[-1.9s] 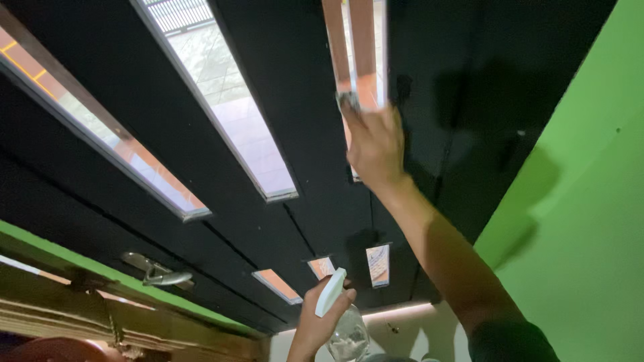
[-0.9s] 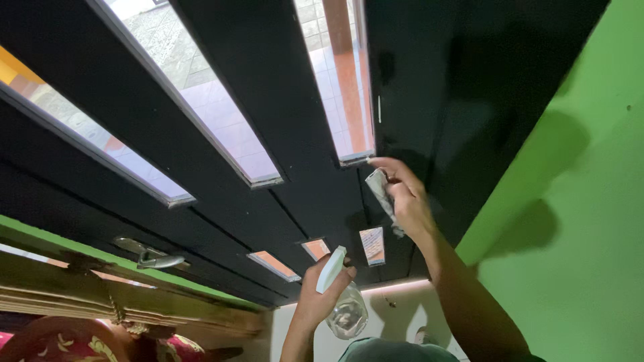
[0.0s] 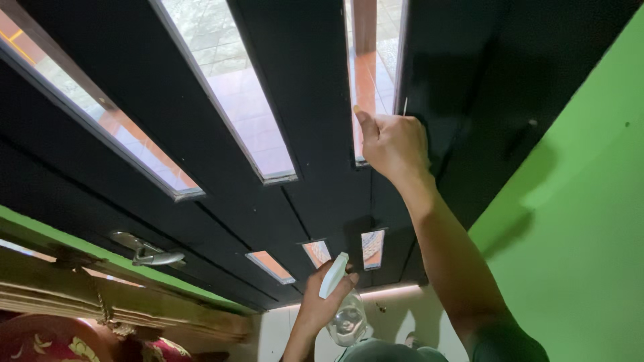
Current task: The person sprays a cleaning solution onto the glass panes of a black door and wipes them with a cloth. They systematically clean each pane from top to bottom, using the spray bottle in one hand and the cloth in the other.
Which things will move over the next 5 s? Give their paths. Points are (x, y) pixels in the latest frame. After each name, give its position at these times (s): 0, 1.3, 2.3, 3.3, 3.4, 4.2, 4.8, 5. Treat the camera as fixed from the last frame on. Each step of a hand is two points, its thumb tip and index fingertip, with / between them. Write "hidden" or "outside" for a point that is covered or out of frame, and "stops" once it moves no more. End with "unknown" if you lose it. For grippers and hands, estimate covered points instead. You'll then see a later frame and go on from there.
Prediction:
clear spray bottle with white trigger head: (343, 302) (342, 301) (345, 288) (343, 294) (344, 292) (345, 297) stops
crumpled grey wiping cloth: hidden (372, 220) (364, 243) (361, 65) (364, 107) (355, 52) (365, 107) (393, 71)
left hand: (353, 278)/(351, 268) (353, 278)/(351, 269) (354, 265)/(356, 254) (351, 268)/(350, 257) (352, 267)/(352, 257) (348, 274)/(351, 263) stops
right hand: (357, 110)/(367, 136) (375, 186)/(357, 207) (368, 251)/(361, 244) (364, 94)/(361, 80) (369, 122)/(365, 107) (360, 90)/(354, 75) (366, 126)/(360, 114) (387, 97)/(385, 81)

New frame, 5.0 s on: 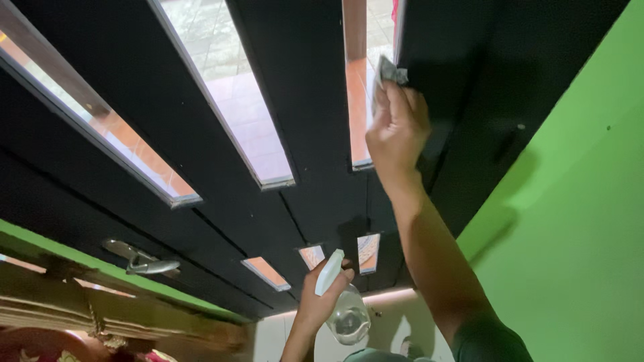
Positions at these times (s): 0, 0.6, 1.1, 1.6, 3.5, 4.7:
crumpled grey wiping cloth: (388, 75) (367, 81) (391, 43) outside hidden (365, 157)
left hand: (348, 274)/(347, 264) (347, 272)/(345, 262) (348, 273)/(345, 264) (349, 275)/(346, 265) (353, 277)/(354, 267) (350, 286)/(349, 278)
right hand: (383, 99)/(381, 84) (370, 103)/(366, 89) (383, 71)/(381, 58) (392, 26)/(385, 14) (379, 25)/(376, 3) (375, 171)/(373, 163)

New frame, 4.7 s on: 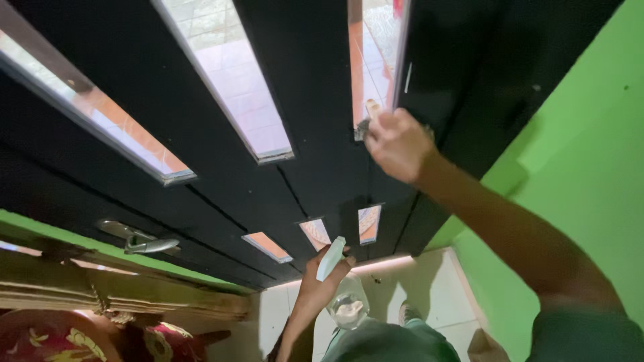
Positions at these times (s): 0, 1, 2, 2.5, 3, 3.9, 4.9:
clear spray bottle with white trigger head: (341, 287) (343, 285) (361, 289) (365, 278) (361, 282) (355, 282) (354, 281)
crumpled grey wiping cloth: (364, 129) (367, 151) (389, 257) (376, 230) (363, 149) (365, 76) (368, 119)
left hand: (350, 262)/(348, 253) (353, 263)/(350, 252) (378, 262)/(374, 254) (372, 252)/(370, 251) (365, 258)/(362, 246) (357, 256)/(356, 247) (357, 257)/(355, 247)
right hand: (375, 144)/(373, 135) (367, 147)/(375, 133) (376, 260)/(375, 234) (386, 233)/(380, 214) (360, 129)/(360, 126) (362, 127)/(354, 122) (359, 127)/(352, 122)

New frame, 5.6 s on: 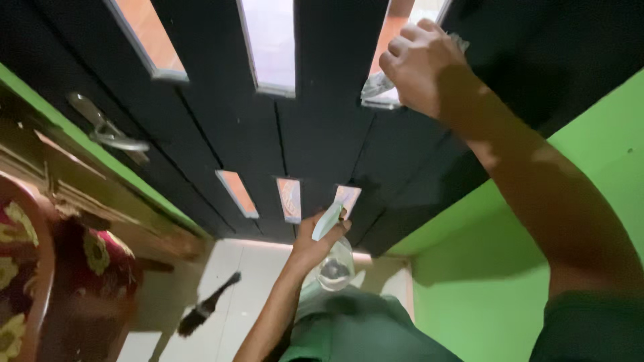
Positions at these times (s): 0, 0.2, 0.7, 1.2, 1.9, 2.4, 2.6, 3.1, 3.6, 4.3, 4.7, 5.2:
clear spray bottle with white trigger head: (332, 249) (332, 251) (330, 249) (331, 249) (332, 249) (340, 256) (339, 255) (335, 252) (321, 254) (319, 252) (320, 249) (333, 236)
crumpled grey wiping cloth: (384, 82) (373, 107) (374, 94) (386, 97) (382, 115) (367, 224) (366, 235) (365, 230) (353, 234) (352, 233) (353, 229) (354, 213)
left hand: (346, 224)/(345, 216) (346, 226)/(345, 219) (345, 224)/(344, 218) (345, 224)/(345, 217) (345, 224)/(345, 217) (358, 239)/(359, 227) (354, 235)/(352, 227) (348, 229)/(344, 220) (335, 232)/(336, 225) (332, 231)/(332, 221) (336, 225)/(335, 218) (348, 216)/(348, 209)
right hand: (399, 75)/(390, 63) (380, 85)/(377, 87) (382, 74)/(377, 81) (397, 78)/(396, 77) (399, 95)/(401, 99) (358, 229)/(359, 219) (358, 244)/(355, 235) (404, 149)/(384, 177) (417, 108)/(390, 134) (431, 110)/(404, 125) (423, 111)/(400, 131) (348, 214)/(345, 205)

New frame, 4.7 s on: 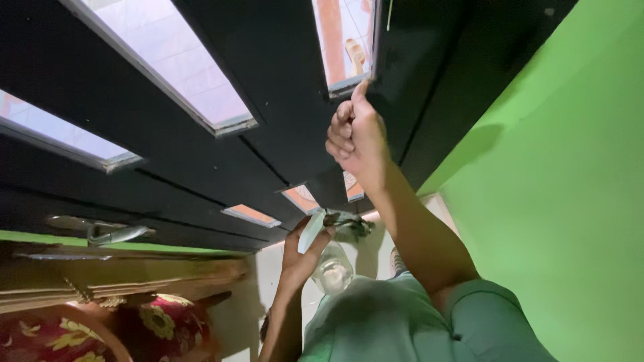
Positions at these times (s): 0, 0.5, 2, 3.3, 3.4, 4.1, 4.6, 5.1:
clear spray bottle with white trigger head: (325, 257) (332, 240) (335, 225) (321, 235) (321, 234) (320, 232) (323, 230) (327, 232)
crumpled grey wiping cloth: (349, 224) (345, 208) (347, 169) (348, 140) (344, 140) (351, 147) (346, 134) (338, 151)
left hand: (330, 229)/(329, 220) (337, 216)/(337, 207) (334, 199)/(330, 196) (319, 213)/(315, 206) (318, 214)/(316, 207) (317, 209)/(316, 202) (321, 210)/(320, 204) (327, 212)/(324, 209)
right hand: (363, 83)/(346, 116) (340, 211)/(334, 202) (360, 118)/(342, 146) (367, 93)/(350, 120) (363, 97)/(345, 123) (370, 89)/(350, 116) (370, 87)/(349, 111) (355, 99)/(338, 136)

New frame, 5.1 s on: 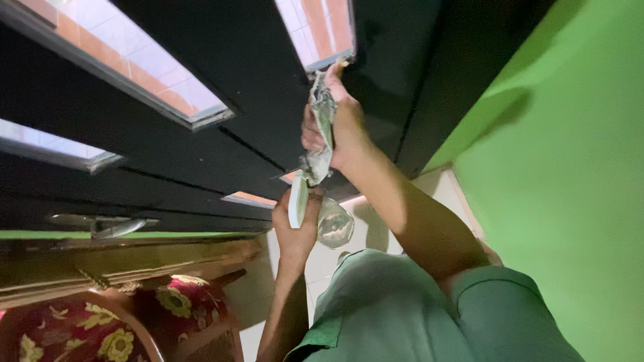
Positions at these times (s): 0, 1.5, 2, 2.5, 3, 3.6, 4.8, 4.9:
crumpled grey wiping cloth: (321, 128) (338, 119) (331, 129) (343, 119) (344, 101) (342, 96) (335, 92) (335, 96)
right hand: (335, 68)/(319, 111) (354, 54)/(330, 93) (343, 107)/(329, 94) (334, 82)/(329, 113) (341, 58)/(328, 97) (339, 57)/(332, 96) (331, 77)/(324, 84) (324, 78)/(319, 88)

